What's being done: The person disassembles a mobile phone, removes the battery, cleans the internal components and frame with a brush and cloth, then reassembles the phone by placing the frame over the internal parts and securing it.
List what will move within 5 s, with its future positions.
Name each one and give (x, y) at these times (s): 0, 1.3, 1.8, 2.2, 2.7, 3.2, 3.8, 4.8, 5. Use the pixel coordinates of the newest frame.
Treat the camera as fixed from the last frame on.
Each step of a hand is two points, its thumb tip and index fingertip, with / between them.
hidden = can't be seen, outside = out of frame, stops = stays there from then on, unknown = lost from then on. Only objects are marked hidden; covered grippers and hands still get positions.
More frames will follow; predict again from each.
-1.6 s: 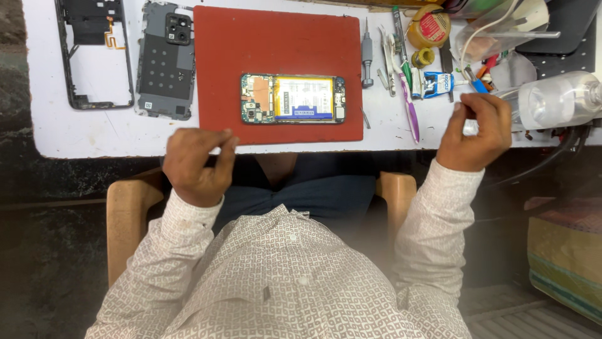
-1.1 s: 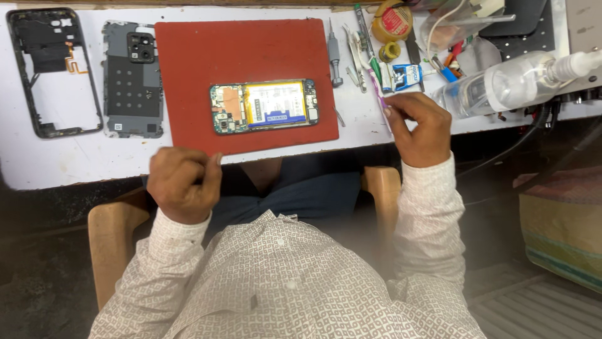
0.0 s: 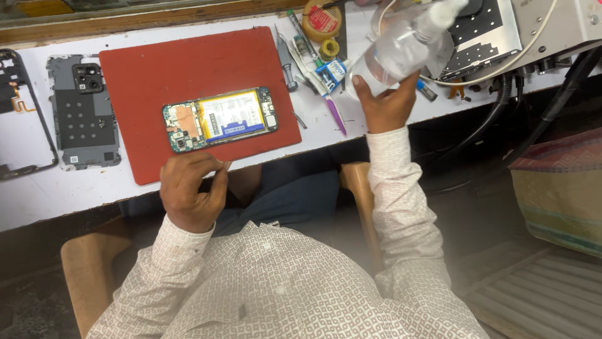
clear spray bottle: (400, 52) (402, 52) (419, 36) (432, 37) (441, 32) stops
small blue cloth: hidden hidden hidden (525, 6) (355, 74) (290, 76) (290, 74) outside outside
left hand: (226, 163)/(218, 165) (273, 176)/(268, 169) (406, 81)/(379, 18) (416, 92)/(395, 33) (348, 86)/(350, 68) (280, 85)/(286, 76) (297, 98)/(296, 75) (215, 158)/(207, 149) (223, 159)/(215, 148)

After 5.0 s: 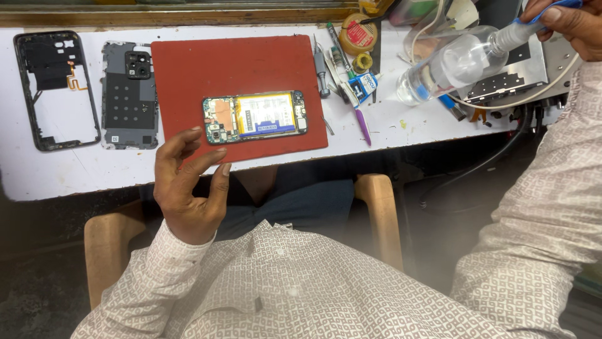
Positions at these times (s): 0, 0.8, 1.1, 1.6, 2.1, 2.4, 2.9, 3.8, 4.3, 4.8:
small blue cloth: (555, 9) (290, 115) (262, 107) (246, 138) (180, 157) (194, 158) (207, 146) (233, 133) stops
grey precision screwdriver: (320, 66) (320, 66) (320, 66) (320, 66) (335, 59) (340, 63) (314, 48) (287, 149) (256, 148) (256, 146)
left hand: (228, 164)/(222, 153) (281, 144)/(268, 117) (264, 123)/(258, 118) (253, 142)/(240, 125) (173, 155)/(168, 152) (193, 156)/(187, 149) (210, 143)/(206, 138) (238, 127)/(235, 123) stops
right hand: (529, 6)/(515, 17) (307, 107)/(298, 101) (297, 114)/(302, 99) (266, 137)/(259, 135) (348, 73)/(355, 68) (351, 78)/(359, 72) (319, 50)/(321, 49) (291, 147)/(291, 133) (264, 148)/(260, 130) (264, 146)/(259, 130)

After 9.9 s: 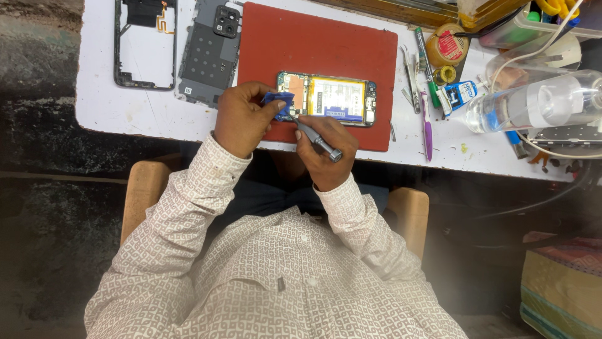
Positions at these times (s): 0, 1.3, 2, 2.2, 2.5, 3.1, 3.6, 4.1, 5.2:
small blue cloth: (279, 102) (290, 101) (293, 105) (293, 104) (245, 84) (126, 32) (156, 47) hidden (105, 25)
grey precision screwdriver: (314, 137) (329, 137) (325, 140) (326, 139) (394, 133) (448, 82) (453, 86) (451, 86) (448, 83)
black phone frame: (146, 37) (146, 37) (146, 37) (146, 37) (146, 37) (146, 37) (146, 37) (167, 27) hidden
left hand: (283, 103)/(278, 97) (292, 105)/(291, 101) (294, 107)/(293, 103) (295, 106)/(294, 103) (243, 84)/(243, 82) (115, 32)/(114, 25) (160, 34)/(142, 13) (176, 11)/outside unknown
right hand: (301, 131)/(302, 116) (317, 132)/(318, 118) (313, 133)/(315, 118) (314, 134)/(316, 120) (389, 118)/(378, 123) (437, 89)/(452, 75) (447, 95)/(459, 82) (445, 96)/(456, 84) (432, 103)/(437, 94)

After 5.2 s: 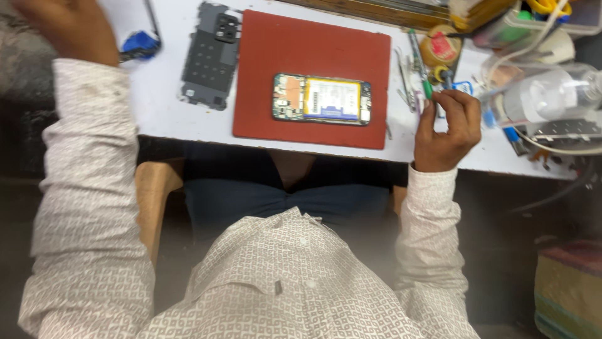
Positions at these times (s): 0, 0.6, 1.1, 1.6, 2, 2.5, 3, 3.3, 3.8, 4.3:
black phone frame: hidden (76, 85) (88, 28) (82, 14) (82, 47) outside (20, 45) outside outside outside
purple and white toothbrush: (419, 99) (419, 99) (421, 88) (453, 64) (161, 52) (126, 42) (152, 118) (178, 129) (195, 110) (184, 85)
right hand: (433, 104)/(438, 96) (431, 111)/(436, 106) (429, 112)/(437, 96) (448, 97)/(458, 83) (226, 96)/(209, 68) (187, 83)/(149, 44) (226, 132)/(200, 114) (255, 137)/(230, 120) (264, 129)/(239, 109) (266, 103)/(244, 79)

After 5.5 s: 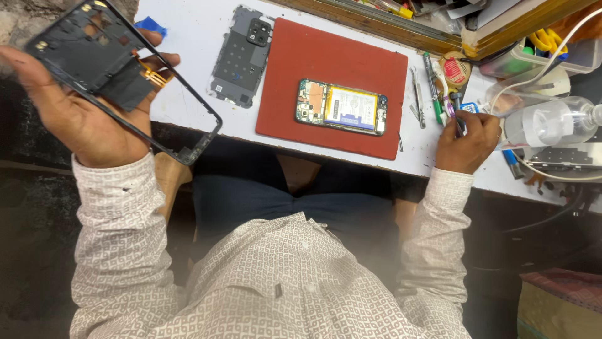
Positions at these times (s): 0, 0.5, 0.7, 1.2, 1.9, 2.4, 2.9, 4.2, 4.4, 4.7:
grey precision screwdriver: (457, 106) (457, 106) (457, 106) (485, 91) (364, 56) (356, 88) (331, 93) (358, 94) (354, 93) (352, 92)
black phone frame: (127, 83) (155, 93) (171, 96) (254, 97) (280, 128) (285, 139) (288, 143) (284, 130) stops
left hand: (21, 88)/(97, 29) (55, 88)/(134, 27) (75, 85)/(159, 38) (180, 48)/(251, 20) (243, 53)/(310, 64) (263, 61)/(318, 86) (269, 67)/(313, 86) (246, 55)/(311, 67) stops
right hand: (454, 120)/(459, 114) (451, 119)/(452, 113) (471, 118)/(474, 111) (483, 98)/(491, 87) (354, 58)/(372, 40) (331, 92)/(337, 73) (310, 97)/(314, 78) (337, 92)/(344, 76) (333, 91)/(340, 74) (332, 92)/(339, 76)

